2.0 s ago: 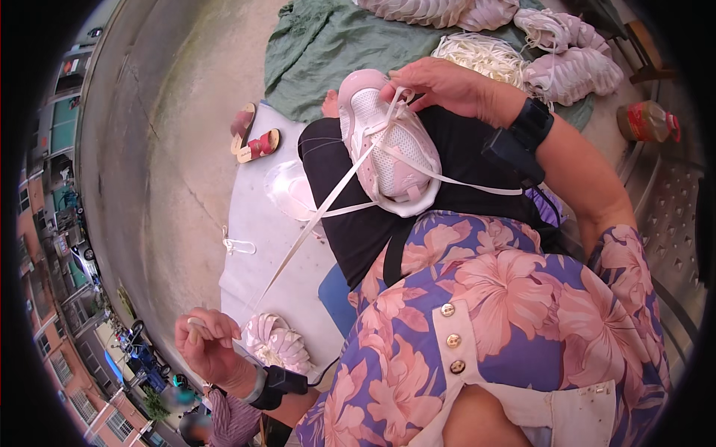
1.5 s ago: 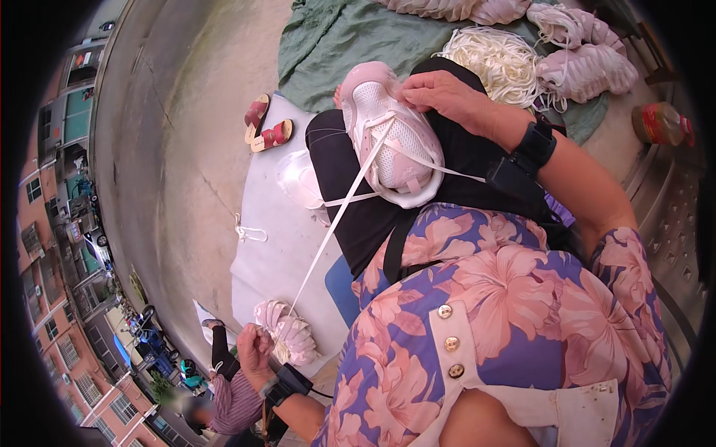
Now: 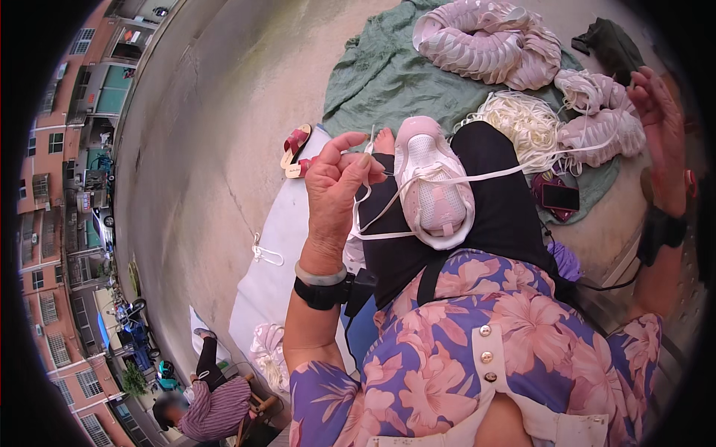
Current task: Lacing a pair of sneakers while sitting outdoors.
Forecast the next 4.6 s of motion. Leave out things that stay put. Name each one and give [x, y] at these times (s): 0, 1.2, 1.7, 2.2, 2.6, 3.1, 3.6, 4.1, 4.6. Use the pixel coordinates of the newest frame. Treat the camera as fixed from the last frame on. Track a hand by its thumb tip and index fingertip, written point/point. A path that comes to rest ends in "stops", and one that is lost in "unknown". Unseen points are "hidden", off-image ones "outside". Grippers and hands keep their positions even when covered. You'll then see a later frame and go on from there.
pink and white sneaker upper: [433, 182] [436, 198] [439, 208] [434, 186] [436, 185] [426, 202] [424, 183] [432, 196] [432, 183]
white shoelace: [425, 177] [408, 149] [421, 164] [437, 197] [446, 199] [443, 222] [450, 214] [449, 212] [441, 208]
left hand: [366, 157]/[364, 139] [411, 169]/[406, 136] [443, 177]/[428, 132] [474, 261]/[473, 263] [480, 284]/[467, 283] [490, 276]/[479, 280] [492, 267]/[481, 272] [491, 270]/[481, 269] [484, 282]/[476, 278]
right hand: [667, 111]/[653, 100] [418, 160]/[411, 164] [422, 121]/[418, 130] [551, 62]/[549, 64] [419, 153]/[435, 141] [429, 181]/[431, 178] [431, 167]/[434, 163] [421, 167]/[427, 166] [445, 172]/[445, 165]

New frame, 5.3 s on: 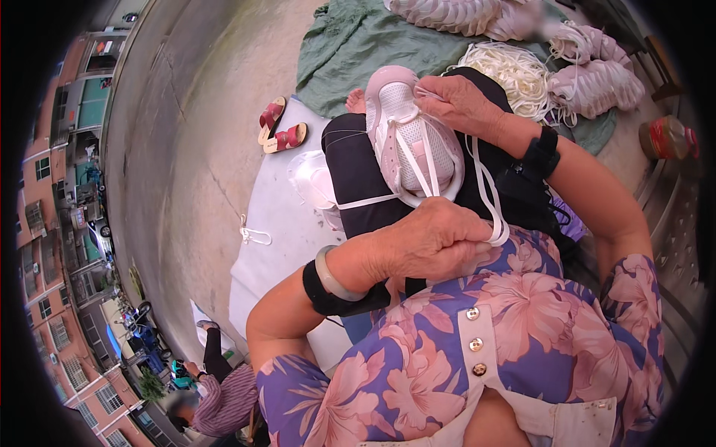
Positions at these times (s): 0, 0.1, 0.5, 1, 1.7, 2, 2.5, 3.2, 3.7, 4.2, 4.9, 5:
pink and white sneaker upper: [412, 136] [413, 136] [414, 135] [415, 133] [412, 138] [408, 140] [412, 140] [400, 145] [400, 146] [402, 145] [409, 142] [412, 143]
white shoelace: [422, 161] [423, 160] [419, 163] [423, 155] [422, 155] [426, 157] [423, 161] [416, 170] [409, 168] [412, 149] [407, 137] [410, 138]
left hand: [479, 247]/[485, 244] [476, 249]/[491, 246] [470, 253]/[462, 250] [490, 231]/[490, 231] [495, 287]/[487, 281] [533, 287]/[519, 283] [534, 298]/[496, 300] [532, 329]/[524, 321] [539, 333]/[532, 324] [519, 358]/[499, 348] [276, 212]/[281, 214] [299, 190]/[294, 186]
right hand: [429, 101]/[425, 98] [424, 106]/[419, 102] [430, 98]/[432, 101] [398, 100]/[413, 95] [393, 104]/[414, 99] [389, 108]/[408, 103] [396, 104]/[416, 106] [426, 169]/[407, 145] [439, 184]/[418, 166] [450, 180]/[450, 178] [551, 125]/[551, 108] [527, 122]/[527, 94]

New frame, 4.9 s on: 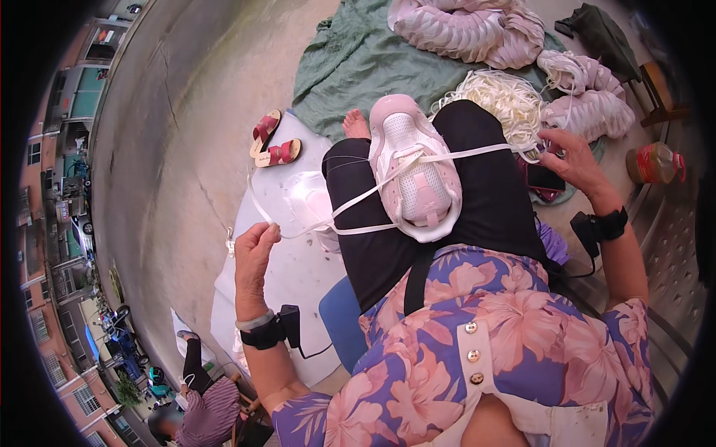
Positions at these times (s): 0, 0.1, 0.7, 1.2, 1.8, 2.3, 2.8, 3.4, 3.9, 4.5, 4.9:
white shoelace: [412, 163] [411, 163] [421, 165] [419, 170] [427, 170] [408, 157] [406, 160] [414, 157] [415, 150] [419, 151] [412, 154]
left hand: [277, 228]/[280, 229] [301, 206]/[295, 202] [401, 166]/[403, 157] [400, 155]/[396, 155] [398, 159]/[399, 160] [356, 210]/[359, 200] [256, 270]/[256, 268] [270, 242]/[276, 257] [372, 162]/[381, 182] [375, 175]/[380, 175] [388, 171]/[387, 170]
right hand: [544, 156]/[544, 140] [522, 153]/[524, 127] [444, 179]/[437, 158] [436, 186]/[437, 167] [435, 180]/[440, 167] [475, 161]/[465, 150] [607, 128]/[605, 119] [568, 150]/[566, 166] [442, 134]/[437, 138] [445, 138]/[441, 133] [437, 147]/[439, 143]

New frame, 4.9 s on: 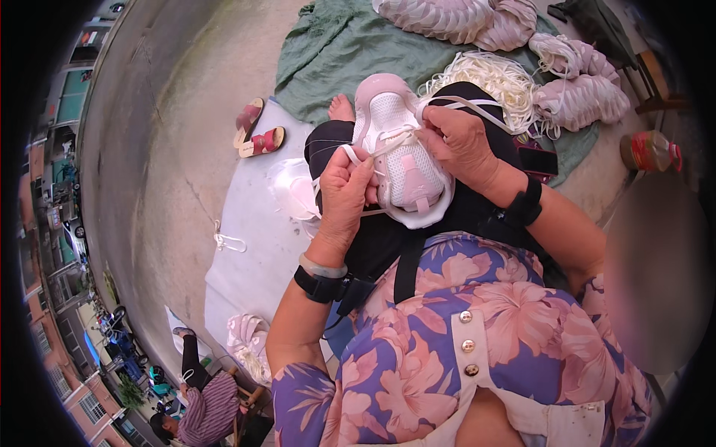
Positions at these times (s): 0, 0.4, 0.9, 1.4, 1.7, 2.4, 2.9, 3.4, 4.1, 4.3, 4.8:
pink and white sneaker upper: [402, 151] [392, 149] [394, 150] [398, 152] [397, 151] [392, 151] [388, 131] [391, 146] [394, 138] stops
white shoelace: [396, 140] [389, 143] [379, 136] [382, 132] [379, 129] [339, 151] [339, 147] [369, 122] [410, 134] [408, 138] [399, 126]
left hand: [370, 158]/[370, 157] [369, 151]/[369, 148] [365, 140]/[364, 135] [375, 141]/[371, 136] [373, 139]/[369, 137] [397, 167]/[382, 137] [373, 163]/[370, 142] [367, 140]/[373, 124] [372, 148]/[370, 128] [374, 151]/[363, 137] [365, 136]/[364, 129]
right hand: [422, 132]/[424, 127] [414, 175]/[408, 161] [407, 159]/[396, 137] [408, 156]/[396, 133] [406, 158]/[394, 132] [405, 153]/[401, 140] [384, 160]/[389, 150] [381, 135]/[384, 129] [580, 179]/[586, 184] [571, 203]/[575, 202] [463, 155]/[461, 136]

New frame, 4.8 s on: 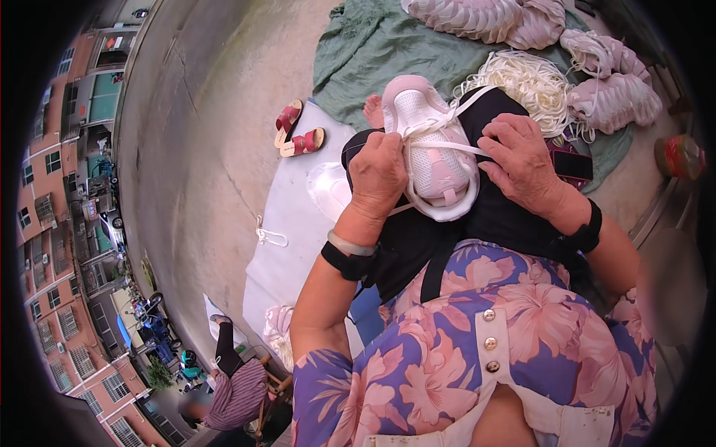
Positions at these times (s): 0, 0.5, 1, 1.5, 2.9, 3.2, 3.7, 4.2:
left hand: [399, 145]/[398, 138] [404, 136]/[411, 139] [385, 127]/[393, 123] [384, 127]/[391, 118] [403, 153]/[399, 144] [407, 150]/[405, 145] [403, 120]/[397, 125] [382, 136]/[387, 124]
right hand: [492, 164]/[489, 146] [476, 160]/[476, 151] [472, 158]/[475, 151] [496, 162]/[496, 157] [453, 160]/[454, 141] [448, 147]/[463, 150] [441, 148]/[454, 147] [448, 148]/[456, 147]

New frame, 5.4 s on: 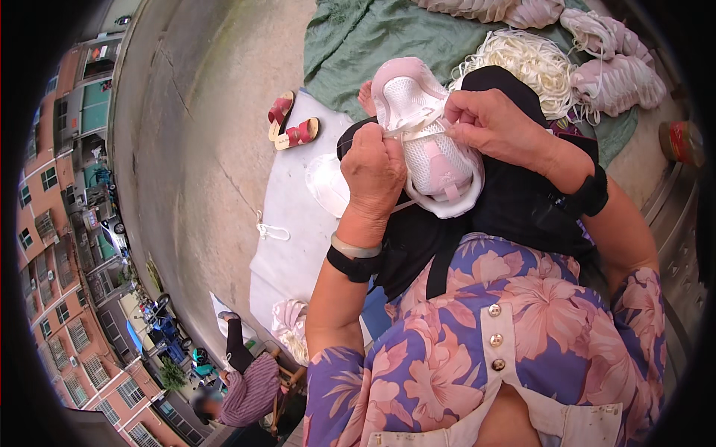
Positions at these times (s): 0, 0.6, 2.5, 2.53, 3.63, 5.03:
pink and white sneaker upper: [426, 137] [426, 139] [418, 108] [419, 107] [428, 136] [427, 125]
white shoelace: [420, 123] [418, 123] [447, 116] [448, 115] [418, 126] [426, 121]
left hand: [385, 134]/[385, 134] [384, 143]/[387, 135] [436, 117]/[432, 120] [437, 116]/[433, 119] [359, 177]/[354, 167] [424, 154]/[435, 131]
right hand: [455, 130]/[458, 125] [482, 141]/[474, 132] [452, 125]/[454, 113] [452, 125]/[454, 113] [450, 130]/[449, 104] [444, 128]/[464, 126]

